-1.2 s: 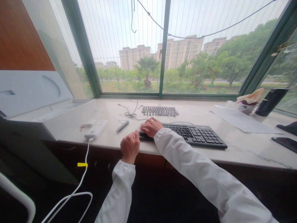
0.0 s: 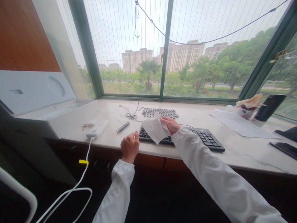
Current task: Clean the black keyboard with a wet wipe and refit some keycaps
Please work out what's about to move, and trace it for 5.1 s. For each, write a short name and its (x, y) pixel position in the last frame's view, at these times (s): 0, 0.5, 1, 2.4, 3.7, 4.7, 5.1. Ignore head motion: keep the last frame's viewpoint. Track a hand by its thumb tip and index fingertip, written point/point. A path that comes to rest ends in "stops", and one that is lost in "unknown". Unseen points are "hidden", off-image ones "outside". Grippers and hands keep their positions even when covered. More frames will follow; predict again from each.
white wet wipe: (155, 129) (152, 132) (146, 128) (162, 129) (185, 130) (164, 129) (153, 128)
right hand: (159, 118)/(156, 120) (153, 136)/(150, 131) (149, 134)/(145, 134) (170, 136)/(162, 135) (193, 136)/(185, 134) (170, 134)/(162, 132) (157, 131)/(151, 130)

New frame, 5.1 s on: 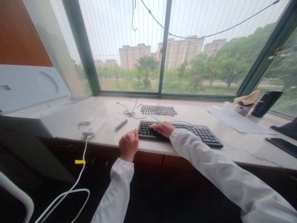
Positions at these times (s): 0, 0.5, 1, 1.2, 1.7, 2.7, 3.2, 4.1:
white wet wipe: (151, 126) (141, 125) (139, 126) hidden hidden hidden hidden hidden
right hand: (156, 128)/(149, 127) (140, 124)/(139, 123) (141, 125)/(139, 124) (141, 125)/(139, 124) (143, 124)/(140, 125) (142, 126)/(141, 124) (141, 123)/(140, 123) (143, 123)/(142, 123)

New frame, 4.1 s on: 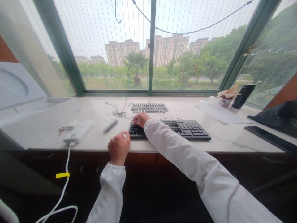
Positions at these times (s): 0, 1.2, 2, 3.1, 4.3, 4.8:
white wet wipe: hidden (159, 122) (180, 122) (174, 122) stops
right hand: (134, 123)/(134, 122) (161, 124)/(160, 123) (182, 123)/(183, 123) (173, 123)/(173, 124) (175, 124)/(175, 123) (175, 126)/(175, 125)

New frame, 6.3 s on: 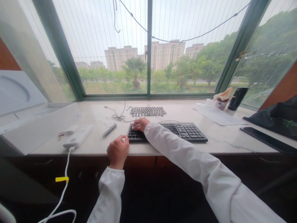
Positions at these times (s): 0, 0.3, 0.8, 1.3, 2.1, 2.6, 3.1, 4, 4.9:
white wet wipe: (133, 128) (133, 131) (163, 131) (176, 126) (169, 124) (146, 125) (129, 125) (132, 132) (130, 137)
right hand: (133, 130)/(133, 128) (133, 133)/(133, 132) (162, 132)/(163, 131) (176, 125)/(176, 125) (167, 124)/(168, 124) (145, 125)/(145, 124) (128, 125)/(127, 124) (131, 132)/(129, 132) (130, 141)/(127, 141)

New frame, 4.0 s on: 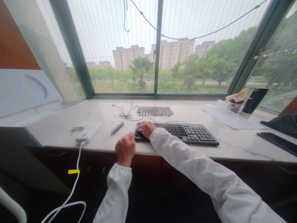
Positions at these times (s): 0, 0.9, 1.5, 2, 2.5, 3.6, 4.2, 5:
white wet wipe: (139, 130) (137, 135) (155, 134) (167, 134) (175, 135) (189, 133) (183, 134) (179, 133)
right hand: (138, 130)/(136, 130) (137, 139)/(134, 139) (156, 138)/(154, 139) (171, 139)/(166, 140) (178, 139)/(173, 139) (188, 134)/(187, 135) (184, 134)/(183, 136) (179, 133)/(179, 134)

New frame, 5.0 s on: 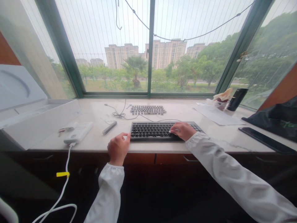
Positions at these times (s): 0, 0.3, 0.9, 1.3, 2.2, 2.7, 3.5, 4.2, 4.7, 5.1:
white wet wipe: (171, 131) (170, 130) (170, 128) (169, 130) (130, 132) (133, 130) (132, 132) (140, 126) (142, 130) (140, 131)
right hand: (171, 131)/(171, 132) (170, 130)/(170, 132) (169, 127)/(169, 128) (170, 133)/(168, 133) (130, 132)/(129, 132) (134, 130)/(133, 129) (134, 134)/(131, 135) (139, 121)/(138, 123) (141, 126)/(141, 126) (138, 135)/(137, 132)

